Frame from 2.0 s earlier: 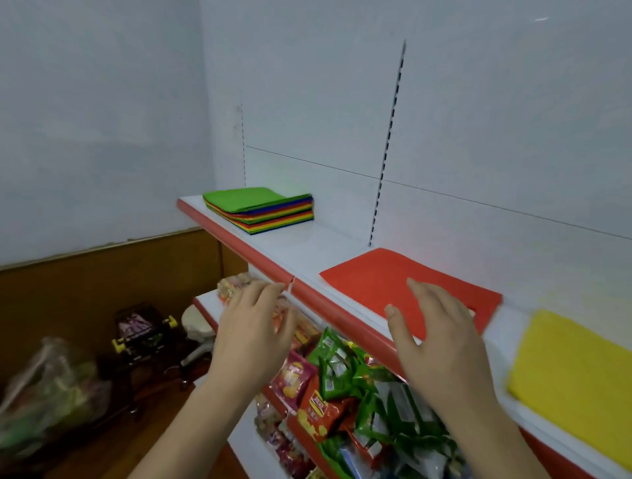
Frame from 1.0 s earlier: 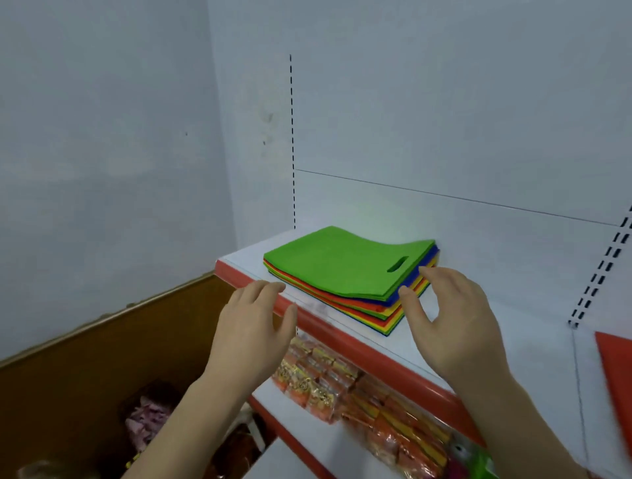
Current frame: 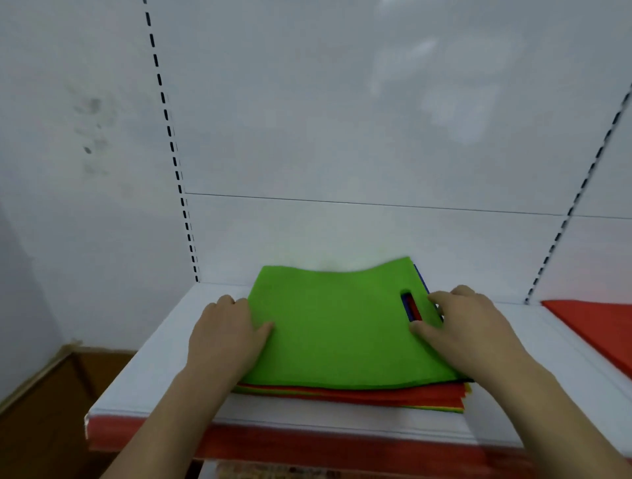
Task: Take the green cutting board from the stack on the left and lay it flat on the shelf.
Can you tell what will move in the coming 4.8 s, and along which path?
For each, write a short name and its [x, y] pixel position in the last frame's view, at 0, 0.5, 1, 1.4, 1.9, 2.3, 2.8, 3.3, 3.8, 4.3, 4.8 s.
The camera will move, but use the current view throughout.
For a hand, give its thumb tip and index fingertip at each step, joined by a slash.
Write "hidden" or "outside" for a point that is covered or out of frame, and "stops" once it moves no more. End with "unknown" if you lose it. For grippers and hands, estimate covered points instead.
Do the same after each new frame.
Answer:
green sheet with handle cutout: [341, 326] [339, 318] [346, 288] [351, 277] [360, 273] [530, 314] outside hidden hidden outside outside
left hand: [270, 316]/[245, 310] [253, 304]/[242, 313] [243, 280]/[245, 257] [258, 302]/[255, 265] [259, 312]/[252, 264] [387, 335]/[390, 288] outside outside outside outside outside
right hand: [409, 319]/[427, 306] [430, 315]/[435, 317] [472, 307]/[460, 277] [470, 330]/[464, 286] [491, 356]/[486, 310] outside unknown

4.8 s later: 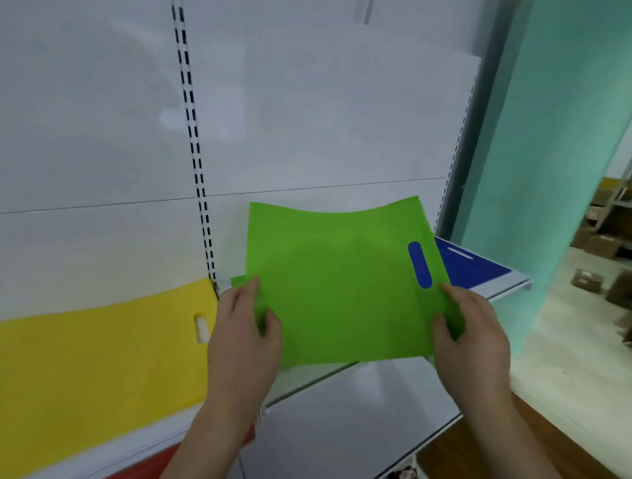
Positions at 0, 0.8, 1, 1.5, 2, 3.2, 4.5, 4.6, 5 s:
green sheet with handle cutout: [344, 284] [323, 295] [326, 301] [324, 301] [307, 295] stops
left hand: [269, 309]/[255, 275] [272, 333]/[254, 317] [273, 342]/[262, 338] [271, 336]/[267, 343] [279, 332]/[257, 321] unknown
right hand: [441, 317]/[443, 287] [389, 288]/[386, 276] [389, 295]/[390, 286] [383, 289]/[387, 293] [370, 288]/[365, 277] unknown

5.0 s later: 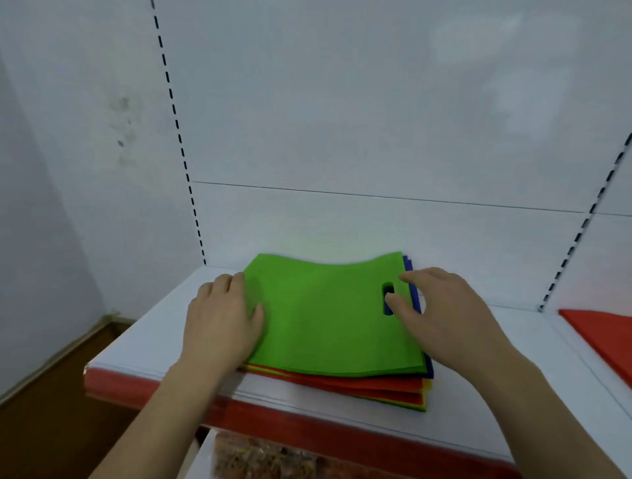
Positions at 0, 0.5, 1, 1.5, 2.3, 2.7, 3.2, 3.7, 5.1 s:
green sheet with handle cutout: [326, 314] [315, 309] [310, 286] [326, 254] outside hidden hidden hidden outside
left hand: [257, 311]/[238, 292] [245, 294]/[227, 291] [223, 292]/[226, 285] [244, 278]/[247, 243] [461, 336]/[481, 281] outside outside unknown
right hand: [390, 291]/[402, 269] [393, 313]/[407, 311] [412, 298]/[410, 288] [440, 305]/[434, 271] outside unknown

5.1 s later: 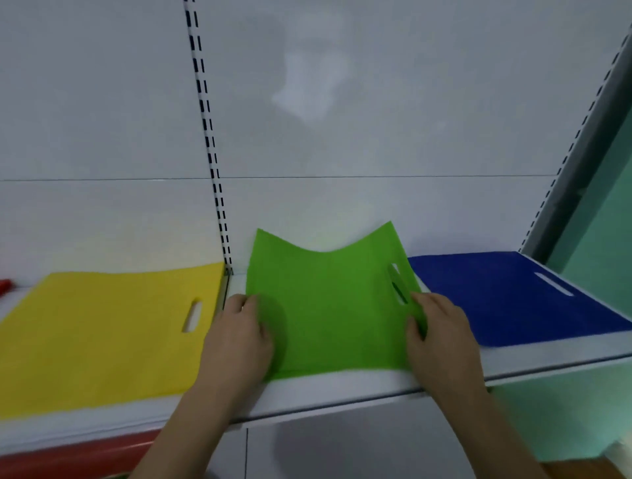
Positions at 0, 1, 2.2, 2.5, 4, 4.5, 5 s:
green sheet with handle cutout: [334, 308] [336, 313] [187, 319] stops
left hand: [257, 328]/[255, 301] [263, 331]/[259, 348] outside unknown
right hand: [412, 320]/[415, 296] [412, 314]/[417, 324] outside/[32, 382] outside outside outside outside

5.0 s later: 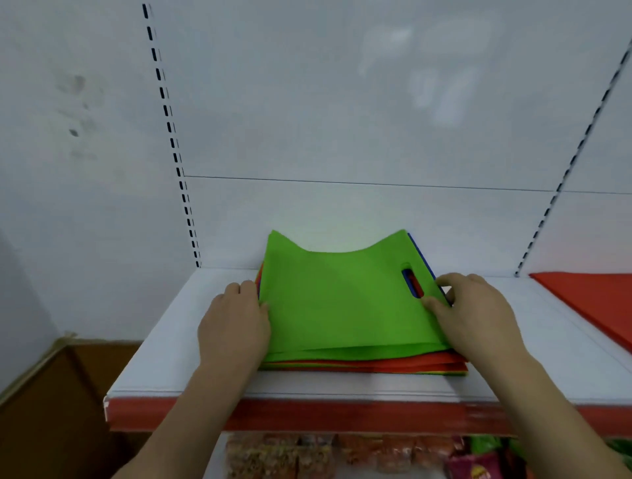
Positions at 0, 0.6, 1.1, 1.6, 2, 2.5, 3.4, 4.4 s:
green sheet with handle cutout: [346, 298] [356, 264] [359, 255] [425, 267] outside outside outside outside
left hand: [264, 297]/[251, 297] [250, 272]/[254, 244] [267, 286]/[265, 257] [326, 286]/[323, 258] [521, 321]/[520, 285] outside outside outside
right hand: [424, 298]/[435, 285] [457, 274]/[455, 258] [452, 289]/[463, 261] [533, 326]/[555, 288] outside unknown

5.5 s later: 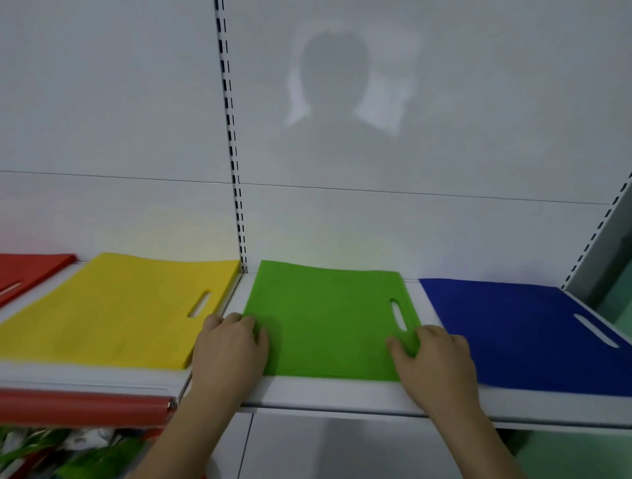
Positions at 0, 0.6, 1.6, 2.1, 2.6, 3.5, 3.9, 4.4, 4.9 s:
green sheet with handle cutout: [334, 322] [322, 311] [322, 311] hidden hidden hidden hidden hidden hidden
left hand: [257, 334]/[250, 345] [263, 308]/[251, 294] outside outside outside outside outside outside outside
right hand: [392, 334]/[415, 352] [399, 325]/[412, 305] outside outside outside outside outside outside outside

